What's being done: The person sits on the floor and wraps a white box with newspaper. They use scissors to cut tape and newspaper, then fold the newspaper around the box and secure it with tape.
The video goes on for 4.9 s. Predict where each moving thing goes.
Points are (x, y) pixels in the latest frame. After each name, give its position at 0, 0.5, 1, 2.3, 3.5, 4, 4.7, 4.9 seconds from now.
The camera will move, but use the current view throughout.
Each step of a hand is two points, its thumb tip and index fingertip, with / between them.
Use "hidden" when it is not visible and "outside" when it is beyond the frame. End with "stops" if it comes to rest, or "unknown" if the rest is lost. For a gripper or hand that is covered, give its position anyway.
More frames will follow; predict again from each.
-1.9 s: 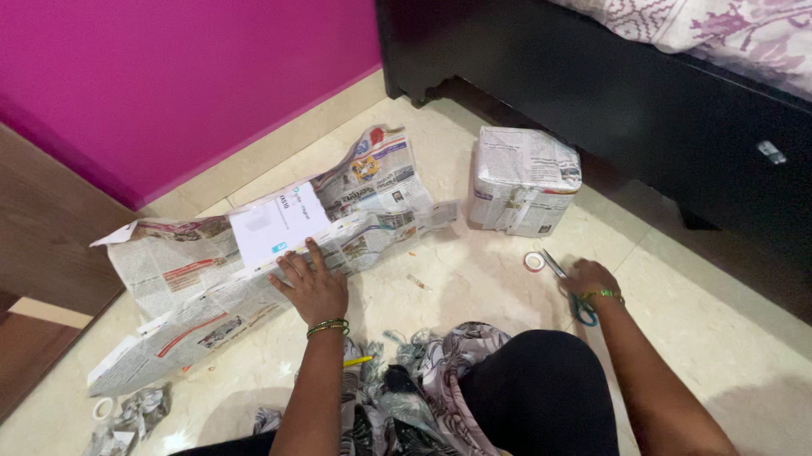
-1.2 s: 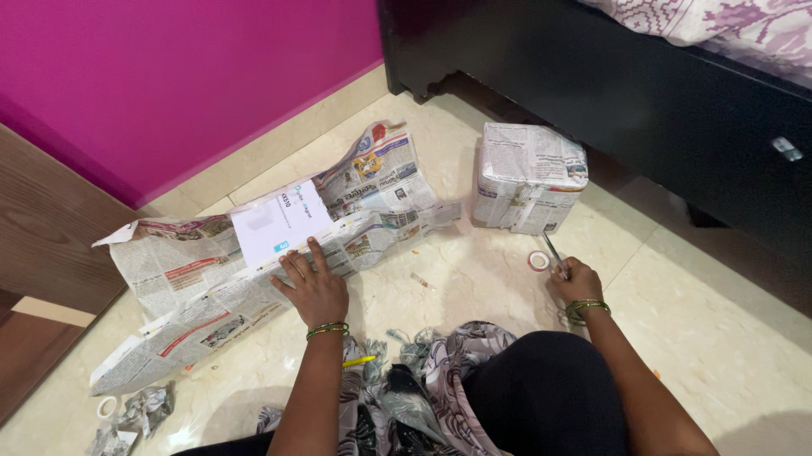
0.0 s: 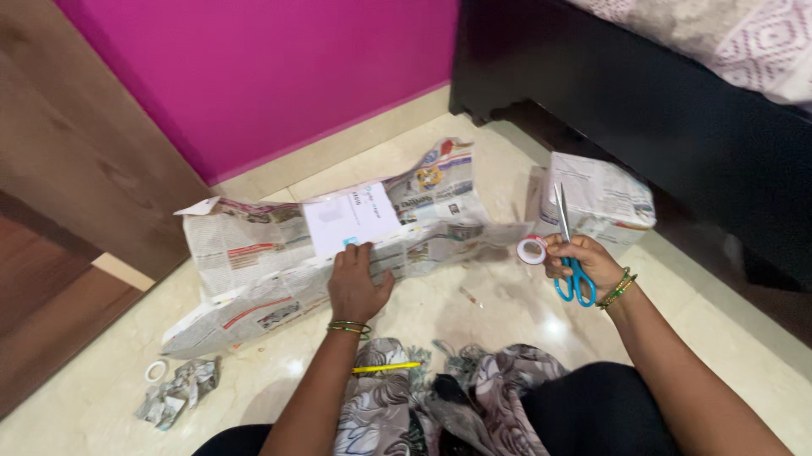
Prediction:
blue-handled scissors: (568, 251) (451, 236) (416, 264) (416, 251) (397, 227) (394, 228) (392, 238) (392, 237)
red and white tape roll: (532, 250) (424, 221) (394, 241) (383, 259) (390, 260) stops
large newspaper sheet: (340, 251) (324, 253) (330, 255) stops
left hand: (390, 271)/(370, 246) (369, 256)/(367, 255) (362, 245)/(374, 255) (386, 268)/(379, 270) (395, 265)/(382, 261) (375, 248)/(378, 248) (368, 255)/(363, 249) (367, 252)/(361, 253)
right hand: (555, 249)/(544, 250) (445, 225)/(440, 232) (407, 250)/(397, 255) (393, 250)/(388, 249) (390, 241)/(393, 237) (388, 238)/(389, 232) (393, 248)/(390, 238) (396, 249)/(391, 242)

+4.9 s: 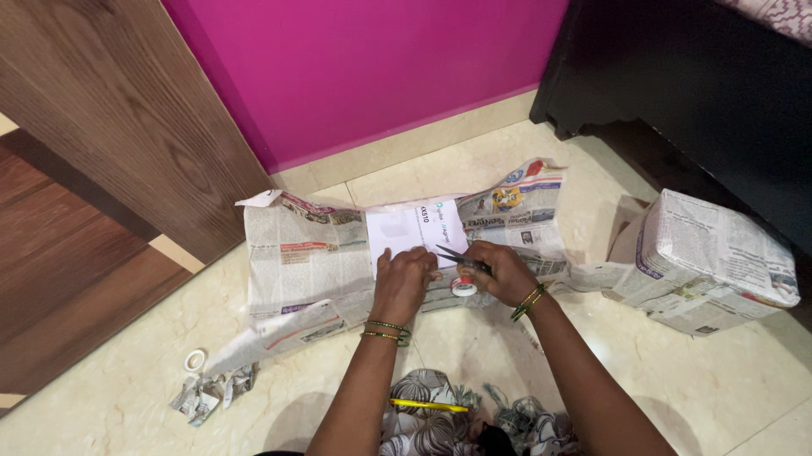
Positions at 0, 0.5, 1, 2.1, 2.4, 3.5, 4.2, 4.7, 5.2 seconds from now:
blue-handled scissors: (467, 261) (478, 249) (472, 252) (480, 247) (481, 242) (480, 242) (477, 238) (479, 238) (472, 241)
red and white tape roll: (464, 285) (481, 279) (473, 289) (474, 278) (466, 267) (468, 274) (468, 273) (470, 272) (478, 284)
left hand: (437, 273)/(431, 273) (448, 271)/(446, 270) (451, 267)/(457, 264) (478, 300)/(477, 286) (464, 287)/(462, 265) (469, 290)/(462, 281) (475, 284)/(464, 280) (472, 283)/(464, 278) (483, 294)/(474, 286)
right hand: (469, 275)/(465, 266) (474, 262)/(479, 256) (466, 263)/(474, 263) (465, 254)/(471, 256) (469, 251)/(472, 252) (468, 251)/(472, 251) (465, 250)/(470, 249) (474, 254)/(479, 253) (468, 256)/(478, 252)

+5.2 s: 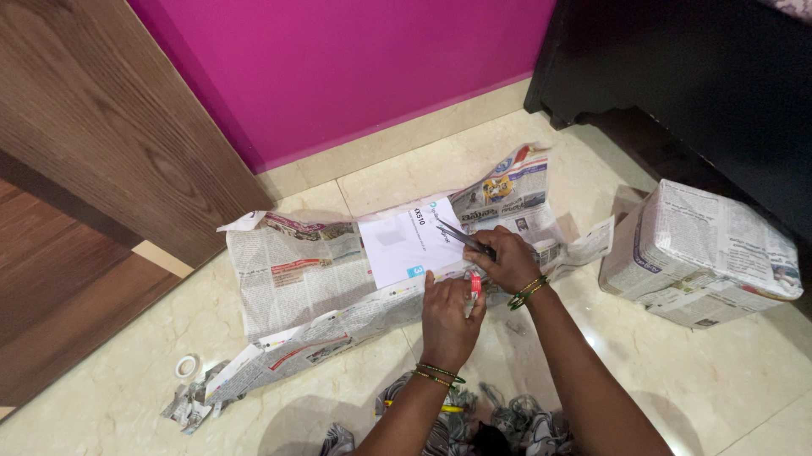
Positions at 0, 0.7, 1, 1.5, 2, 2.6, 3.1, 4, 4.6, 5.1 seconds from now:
blue-handled scissors: (469, 241) (465, 242) (465, 242) (465, 233) (467, 232) (468, 234) (470, 235) (483, 285) (482, 293) (506, 288)
left hand: (481, 297)/(471, 289) (488, 296)/(473, 292) (489, 296)/(468, 291) (489, 294)/(467, 286) (493, 297)/(468, 286) (492, 297)/(462, 279) (494, 301)/(463, 277) (467, 280)/(476, 278) (445, 274)/(456, 275) (459, 282)/(468, 280)
right hand: (466, 256)/(475, 251) (461, 257)/(471, 250) (460, 257)/(469, 249) (457, 252)/(463, 246) (457, 261)/(466, 247) (456, 256)/(465, 246) (459, 256)/(467, 246) (493, 301)/(495, 286) (512, 321)/(515, 296) (541, 311)/(537, 291)

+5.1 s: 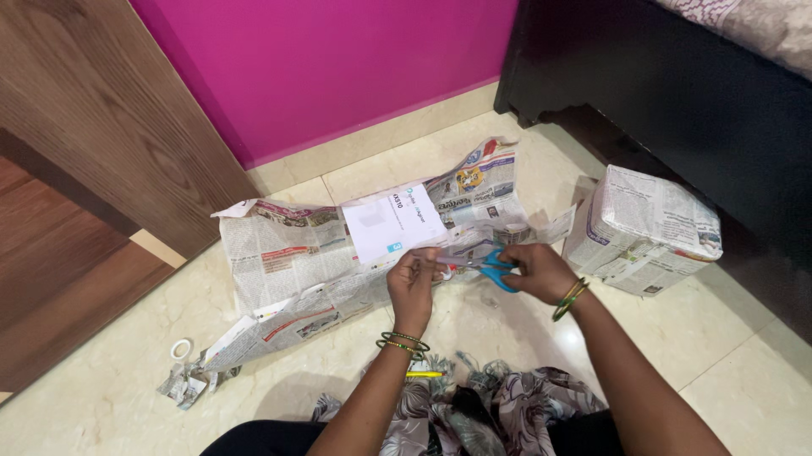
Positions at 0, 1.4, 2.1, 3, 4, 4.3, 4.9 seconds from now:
blue-handled scissors: (475, 263) (510, 265) (493, 217) (449, 230) (446, 226) (474, 228) (499, 266)
red and white tape roll: (445, 271) (442, 271) (442, 272) (445, 270) (430, 279) stops
left hand: (431, 255)/(439, 254) (450, 272)/(441, 259) (452, 276)/(434, 263) (459, 276)/(435, 264) (431, 266)/(428, 261) stops
right hand: (506, 282)/(502, 265) (529, 283)/(543, 284) (490, 250)/(495, 247) (449, 254)/(452, 250) (442, 252)/(438, 241) (480, 257)/(487, 256) (520, 282)/(537, 283)

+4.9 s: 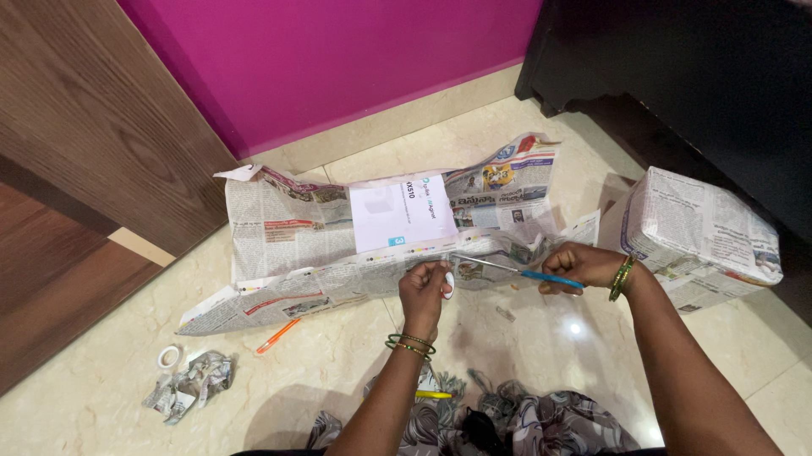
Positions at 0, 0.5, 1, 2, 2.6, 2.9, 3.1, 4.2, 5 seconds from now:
blue-handled scissors: (520, 271) (509, 269) (510, 269) (510, 268) (500, 271) (491, 272) (491, 273) (483, 278) (457, 234)
red and white tape roll: (448, 285) (447, 284) (446, 285) (444, 285) (431, 284) (426, 285) (425, 287) (424, 290) (365, 283)
left hand: (443, 265)/(450, 268) (442, 264)/(449, 267) (444, 265)/(449, 266) (445, 265)/(449, 267) (434, 268)/(438, 266) (427, 267)/(432, 267) (427, 269)/(432, 269) (430, 272)/(432, 273) (378, 268)/(372, 274)
right hand: (543, 290)/(563, 292) (530, 289)/(547, 288) (530, 288)/(545, 285) (530, 288)/(548, 283) (521, 289)/(538, 287) (511, 291)/(534, 284) (513, 292)/(537, 286) (504, 296)/(522, 291) (457, 278)/(463, 269)

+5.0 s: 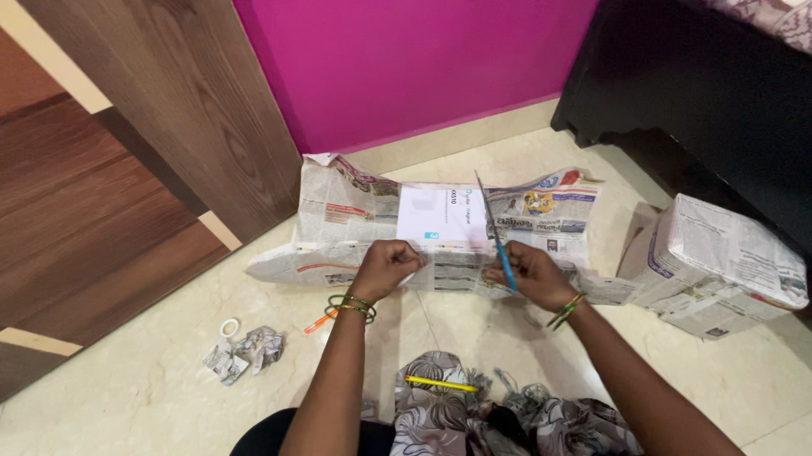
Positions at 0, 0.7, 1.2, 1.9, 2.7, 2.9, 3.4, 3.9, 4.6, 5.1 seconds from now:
blue-handled scissors: (496, 237) (458, 234) (462, 240) (433, 219) (453, 209) (447, 212) (442, 219) (460, 238) (441, 225) (440, 215)
red and white tape roll: (409, 275) hidden hidden hidden hidden (394, 260) (391, 258) (397, 263) (406, 271) (418, 274)
left hand: (421, 263)/(416, 267) (401, 284)/(399, 281) (400, 272)/(398, 268) (404, 268)/(406, 252) (405, 263)/(396, 268) (409, 264)/(398, 269) (407, 260)/(398, 265) (406, 260)/(400, 264) (409, 248)/(414, 254) (420, 252)/(424, 257)
right hand: (493, 277)/(499, 270) (452, 264)/(451, 242) (459, 268)/(459, 251) (450, 247)/(455, 231) (459, 237)/(452, 230) (458, 240)/(453, 232) (455, 243)/(453, 236) (452, 264)/(455, 256) (441, 252)/(450, 249) (447, 244)/(447, 238)

